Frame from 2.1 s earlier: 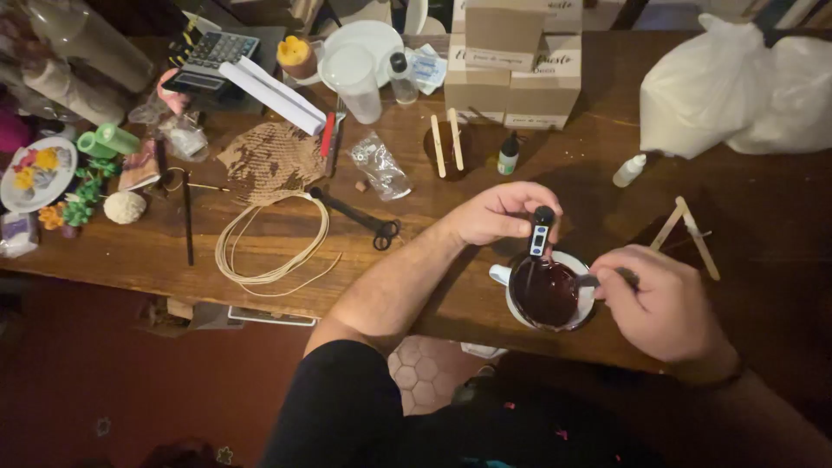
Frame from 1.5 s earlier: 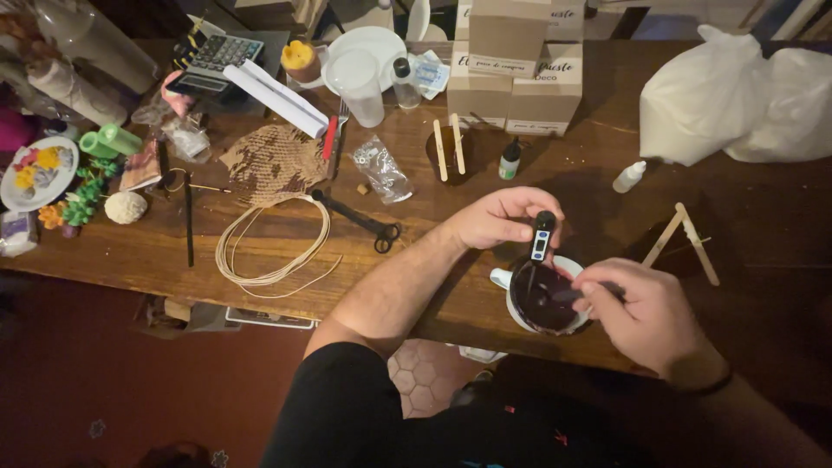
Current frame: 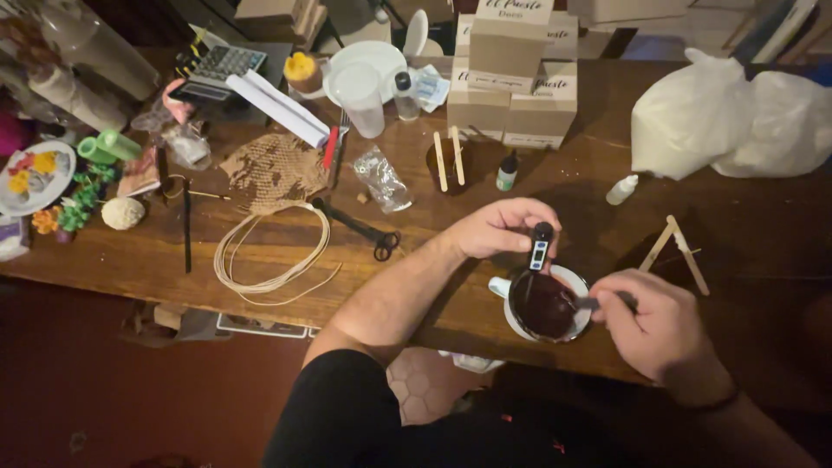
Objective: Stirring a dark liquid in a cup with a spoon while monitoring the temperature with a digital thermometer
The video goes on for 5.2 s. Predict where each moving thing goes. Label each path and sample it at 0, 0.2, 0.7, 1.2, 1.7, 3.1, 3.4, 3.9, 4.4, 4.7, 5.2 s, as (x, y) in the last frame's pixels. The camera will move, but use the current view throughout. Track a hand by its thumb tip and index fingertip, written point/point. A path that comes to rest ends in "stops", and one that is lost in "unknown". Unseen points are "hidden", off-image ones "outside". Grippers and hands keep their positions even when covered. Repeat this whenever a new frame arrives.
black and white digital probe thermometer: (539, 255) (538, 254) (537, 251) (545, 254) (547, 254) (535, 238) stops
metal spoon: (588, 303) (571, 308) (566, 310) (566, 309) (563, 302) (555, 312) (563, 303) (558, 310) (564, 287) (560, 308) (565, 282)
left hand: (530, 246)/(554, 227) (530, 247)/(554, 228) (532, 241)/(560, 223) (542, 244)/(572, 225) (543, 244)/(574, 226) (531, 229)/(555, 209) stops
right hand: (606, 292)/(594, 297) (582, 298)/(573, 303) (581, 300)/(568, 306) (584, 303)/(568, 303) (579, 293)/(567, 297) (572, 305)/(561, 311) (579, 295)/(568, 302) (576, 304)/(563, 311) (588, 280)/(574, 285) (574, 300)/(563, 308) (584, 275)/(573, 279)

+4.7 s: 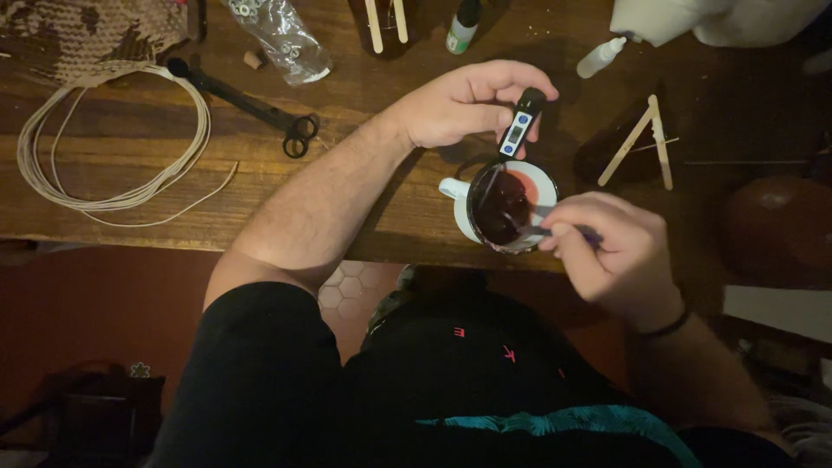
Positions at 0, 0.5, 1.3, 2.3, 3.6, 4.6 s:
metal spoon: (542, 231) (549, 197) (548, 219) (555, 212) (553, 218) (546, 206)
left hand: (515, 121)/(551, 95) (514, 122)/(550, 95) (507, 120)/(546, 93) (505, 130)/(543, 99) stops
right hand: (561, 221)/(547, 232) (575, 188)/(560, 193) (565, 206)/(548, 217) (587, 196)/(568, 211) (580, 202)/(564, 215) (570, 194)/(555, 204)

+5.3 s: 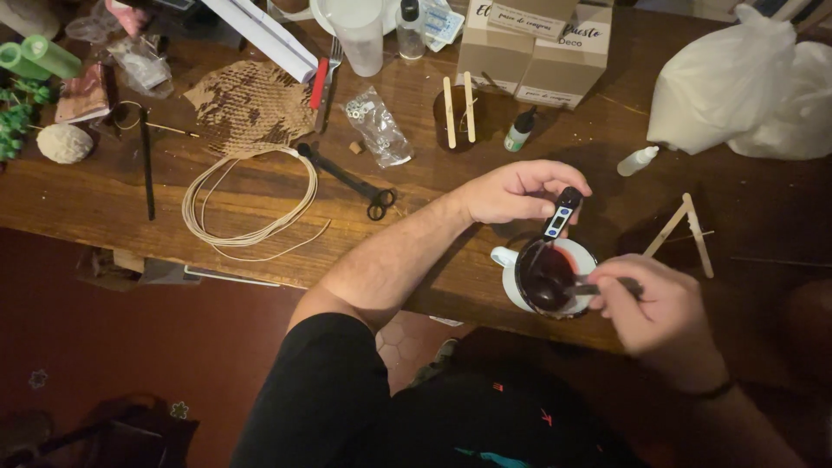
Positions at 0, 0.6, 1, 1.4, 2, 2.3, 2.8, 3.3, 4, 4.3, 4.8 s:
metal spoon: (586, 289) (586, 271) (588, 274) (588, 275) (579, 287) (585, 272) (580, 270) (580, 277) (594, 281) (587, 290) (595, 281)
right hand: (605, 279)/(592, 287) (608, 265)/(595, 270) (610, 266)/(596, 274) (610, 266)/(595, 273) (594, 279)/(580, 287) (604, 262)/(593, 268) (599, 265)/(586, 268) (596, 271)/(577, 273) (620, 271)/(603, 278) (607, 280)/(593, 288) (615, 268)/(601, 276)

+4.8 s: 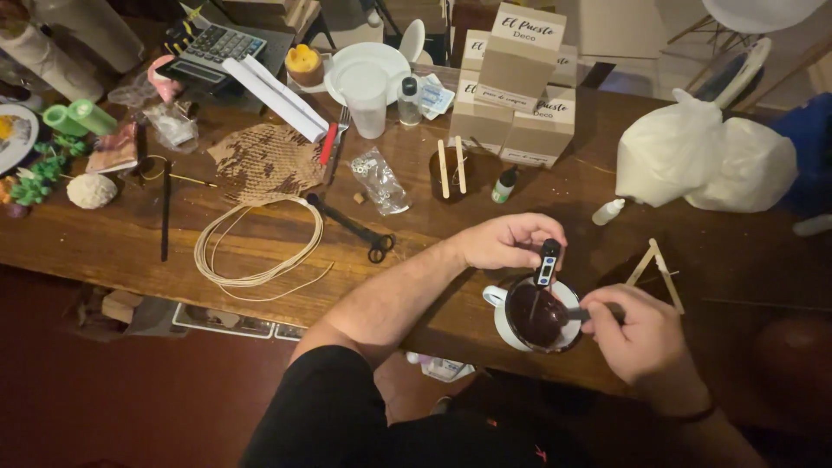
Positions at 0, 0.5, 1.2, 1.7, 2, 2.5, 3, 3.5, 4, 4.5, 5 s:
metal spoon: (578, 313) (574, 307) (565, 318) (572, 317) (561, 318) (567, 320) (571, 321) (574, 313) (575, 315) (568, 305) (561, 305)
right hand: (595, 301)/(584, 309) (591, 295)/(581, 301) (575, 308)/(566, 312) (589, 305)/(578, 313) (572, 309)/(565, 315) (582, 307)/(571, 316) (583, 311)/(575, 314) (593, 307)/(580, 308) (592, 308)/(582, 307) (583, 301)/(573, 301) (577, 300)/(566, 300)

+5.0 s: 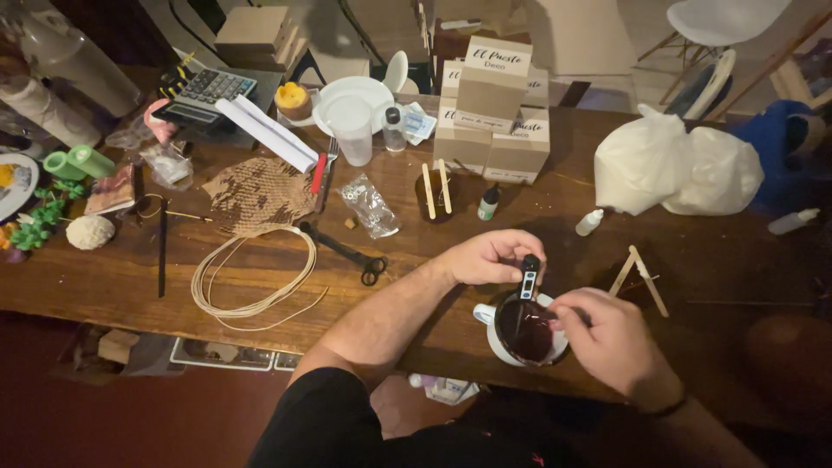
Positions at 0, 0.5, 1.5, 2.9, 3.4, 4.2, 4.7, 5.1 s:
metal spoon: (549, 315) (549, 312) (548, 326) stops
right hand: (563, 309)/(553, 310) (561, 305)/(552, 306) (558, 315)/(548, 322) (561, 320)/(553, 328) (564, 317)/(555, 324) (558, 321)/(551, 327) stops

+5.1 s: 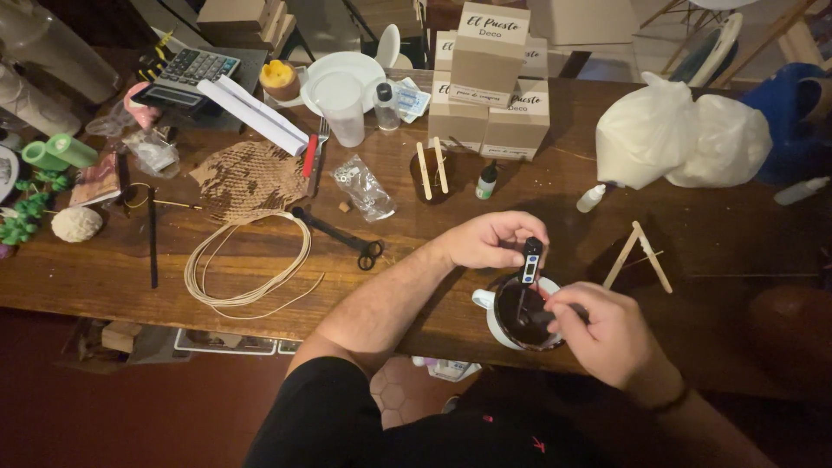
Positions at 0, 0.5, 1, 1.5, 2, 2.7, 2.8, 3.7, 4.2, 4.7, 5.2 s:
black and white digital probe thermometer: (529, 269) (529, 268) (530, 269) (530, 269) (534, 272) (537, 272) (535, 269) (535, 264) (537, 262) (533, 259) (526, 251)
metal spoon: (549, 312) (549, 317) (556, 314) (560, 312) (562, 319) (560, 310) (564, 316) (560, 301) (564, 311) (562, 307) (568, 317)
left hand: (524, 263)/(544, 241) (523, 262)/(543, 241) (525, 262)/(543, 241) (525, 262)/(544, 241) (529, 265)/(550, 244) (532, 266)/(561, 237) (531, 261)/(559, 234) (533, 259)/(551, 239) (538, 257)/(554, 240) (531, 255)/(549, 236) (522, 247)/(543, 228)
right hand: (559, 305)/(550, 312) (561, 307)/(552, 313) (571, 302)/(561, 308) (575, 302)/(563, 309) (576, 308)/(565, 315) (569, 301)/(559, 304) (573, 305)/(565, 309) (581, 298)/(567, 294) (580, 307)/(568, 305) (579, 303)/(565, 303) (585, 312)/(569, 314)

